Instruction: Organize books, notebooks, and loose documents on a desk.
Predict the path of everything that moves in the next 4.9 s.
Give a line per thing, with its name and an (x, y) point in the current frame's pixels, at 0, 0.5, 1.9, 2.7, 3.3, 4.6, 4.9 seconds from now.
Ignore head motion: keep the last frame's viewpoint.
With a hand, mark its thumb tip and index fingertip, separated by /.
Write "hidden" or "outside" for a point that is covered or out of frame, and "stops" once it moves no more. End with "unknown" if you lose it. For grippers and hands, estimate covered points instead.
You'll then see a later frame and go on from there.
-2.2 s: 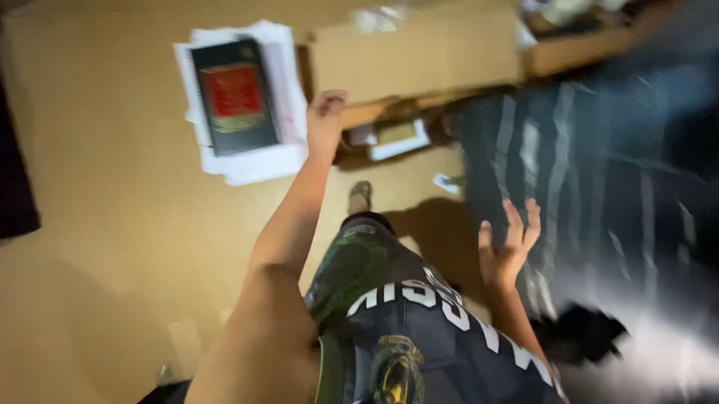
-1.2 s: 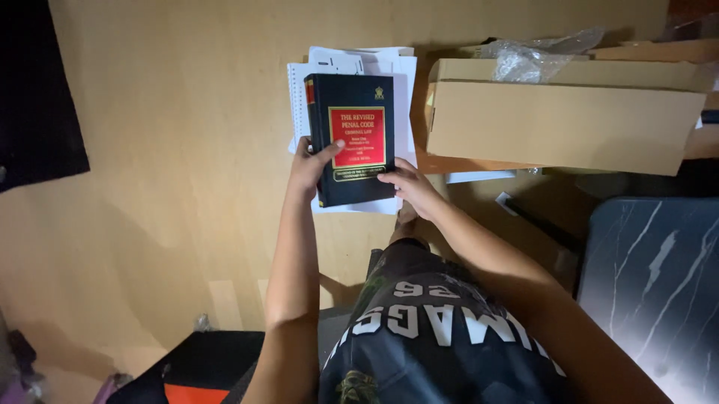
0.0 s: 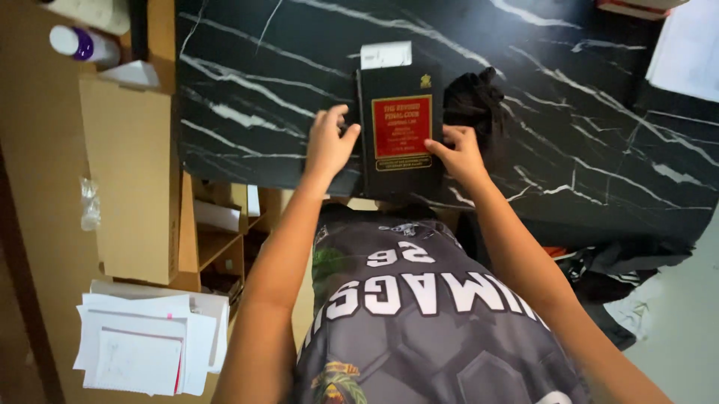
black Revised Penal Code hardcover with red label: (401, 131) (406, 132) (389, 127) (356, 132) (363, 130) (365, 135) (368, 133)
printed paper slip bookmark: (385, 55) (401, 60) (385, 54) (383, 105) (394, 94) (393, 121) (393, 120)
left hand: (359, 126)/(347, 107) (412, 76)/(389, 63) (332, 32)/(358, 67) (324, 148)/(305, 127) (331, 146)/(313, 128) (335, 151)/(322, 133) (339, 150)/(325, 130)
right hand: (428, 143)/(438, 128) (444, 143)/(447, 130) (429, 152)/(426, 133) (400, 121)/(397, 116) (404, 66)/(413, 63) (401, 92)/(408, 95) (399, 92)/(407, 92)

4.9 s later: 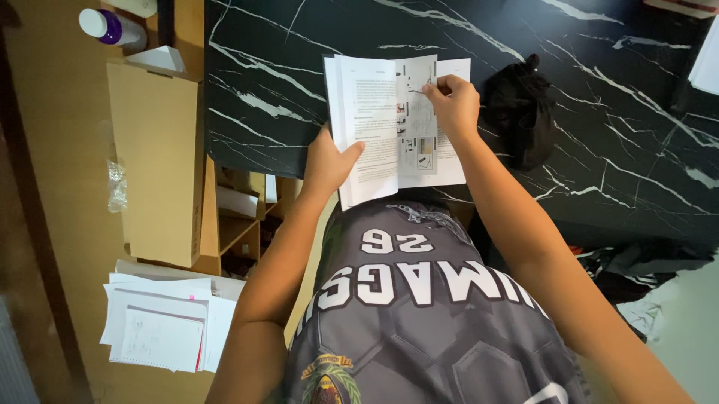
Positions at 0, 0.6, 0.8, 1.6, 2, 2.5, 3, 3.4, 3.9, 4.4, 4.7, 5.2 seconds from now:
black Revised Penal Code hardcover with red label: (393, 129) (427, 126) (433, 123) (575, 94) outside outside outside outside outside outside outside outside
printed paper slip bookmark: (417, 116) (410, 63) (420, 58) hidden hidden hidden hidden hidden hidden hidden hidden hidden
left hand: (361, 144)/(347, 123) (397, 145)/(385, 130) (406, 132)/(389, 119) (555, 101)/(545, 79) outside outside outside outside outside outside outside outside
right hand: (425, 86)/(433, 87) (498, 97)/(483, 100) (458, 124)/(463, 111) (591, 153)/(573, 141) outside outside outside outside outside outside outside outside

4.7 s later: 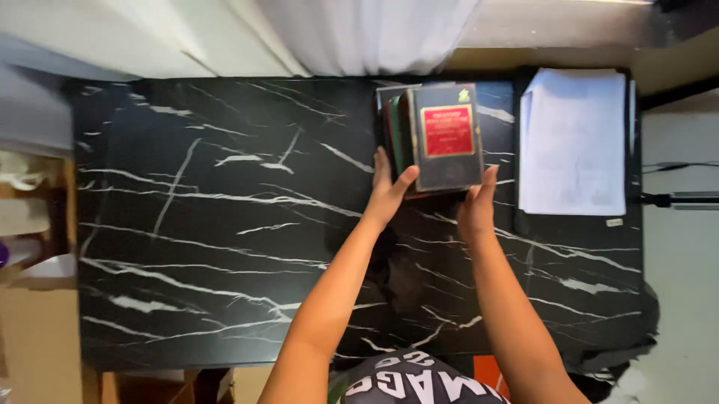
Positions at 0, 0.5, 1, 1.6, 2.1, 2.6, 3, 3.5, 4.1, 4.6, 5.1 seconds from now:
black Revised Penal Code hardcover with red label: (382, 126) (431, 103) (423, 94) (440, 171) hidden hidden hidden hidden hidden hidden hidden
stack of hardcover books: (438, 139) (488, 117) (476, 106) (548, 257) stops
black drawstring pouch: (399, 278) (399, 278) (399, 278) (399, 278) (399, 278) (399, 278) (399, 278) (399, 278) (399, 278) (399, 278) (473, 312)
small red spiral notebook: outside outside outside outside outside outside outside outside outside (400, 386) (381, 346)
left hand: (413, 171)/(378, 148) (462, 141)/(421, 122) (452, 132)/(417, 118) (326, 230)/(323, 212) outside outside outside outside outside (373, 382)/(352, 355) (351, 369)/(332, 348)
right hand: (493, 168)/(452, 164) (547, 149)/(490, 141) (532, 132)/(474, 141) (478, 225)/(479, 204) outside outside outside outside outside (425, 370)/(426, 333) (453, 315)/(458, 287)

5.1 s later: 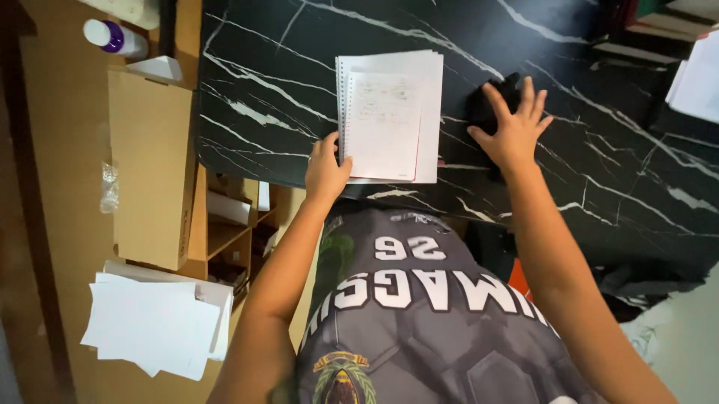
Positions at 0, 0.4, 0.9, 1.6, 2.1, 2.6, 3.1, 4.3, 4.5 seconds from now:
black drawstring pouch: (500, 112) (554, 154) (562, 159) stops
small red spiral notebook: (384, 126) (370, 126) (374, 128) (374, 128) (330, 132) (382, 128) (468, 140) (520, 151) (515, 152)
large green Amber spiral notebook: (391, 112) (358, 112) (347, 109) (347, 109) (347, 109) (347, 109) (347, 109) (328, 89) (330, 93)
left hand: (351, 159)/(335, 133) (355, 160)/(340, 130) (347, 153)/(341, 126) (341, 152)/(346, 130) (316, 111)/(324, 126) (352, 132)/(349, 127) (429, 152)/(450, 152) (339, 116)/(350, 95) (317, 108)/(328, 82)
right hand: (474, 127)/(492, 86) (531, 148)/(549, 124) (416, 137)/(418, 126) (412, 133)/(410, 124) (371, 163)/(365, 145) (446, 110)/(435, 114) (501, 113)/(458, 126) (510, 133)/(461, 152) (508, 134)/(458, 151)

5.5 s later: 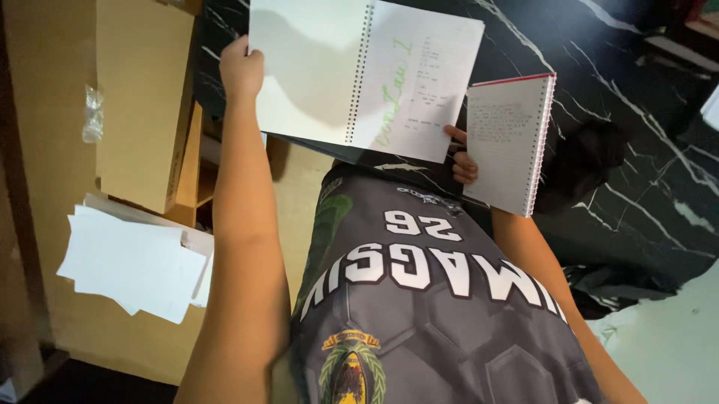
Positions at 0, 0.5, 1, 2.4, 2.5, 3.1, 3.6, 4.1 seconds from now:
small red spiral notebook: (508, 143) (513, 142) (511, 145) (443, 110) (429, 111) (429, 123) (443, 127) (445, 128)
left hand: (255, 53)/(259, 48) (261, 60)/(238, 35) (332, 50)/(328, 54) (452, 112)/(440, 85) (443, 108)/(440, 92) (436, 101)/(430, 98) (433, 101)/(419, 86) (428, 109)/(445, 38)
right hand: (508, 125)/(447, 131) (510, 124)/(448, 134) (511, 126)/(446, 138) (434, 127)/(450, 95) (418, 140)/(436, 90) (431, 127)/(439, 106) (455, 127)/(465, 93) (461, 132)/(471, 114)

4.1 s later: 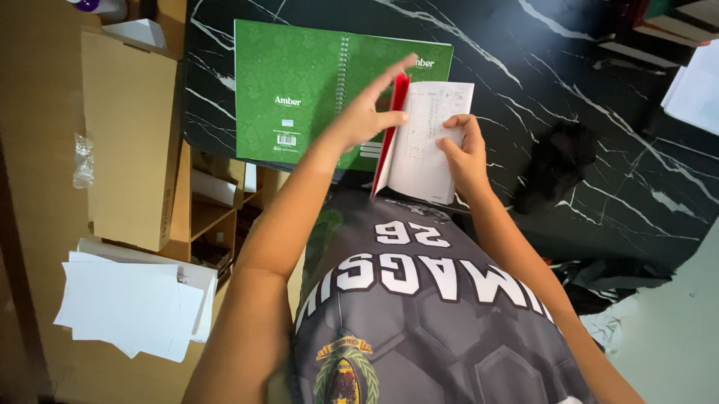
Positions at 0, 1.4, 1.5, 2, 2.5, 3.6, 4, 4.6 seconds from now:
small red spiral notebook: (424, 140) (433, 137) (433, 130) (425, 125) (423, 128) (415, 134) (444, 141) (488, 132)
large green Amber spiral notebook: (342, 97) (342, 97) (342, 97) (349, 99) (356, 108) (392, 64) (413, 128) (491, 99)
left hand: (406, 123)/(414, 58) (395, 126)/(413, 104) (391, 118)/(419, 109) (347, 109)/(322, 91) (291, 104)/(267, 108) (285, 71)/(347, 82) (375, 128)/(377, 108) (436, 144)/(429, 131)
right hand: (439, 143)/(447, 126) (449, 128)/(481, 68) (446, 114)/(468, 72) (440, 124)/(446, 113) (438, 122)/(452, 114) (431, 129)/(428, 114) (453, 142)/(482, 126) (482, 151)/(502, 136)

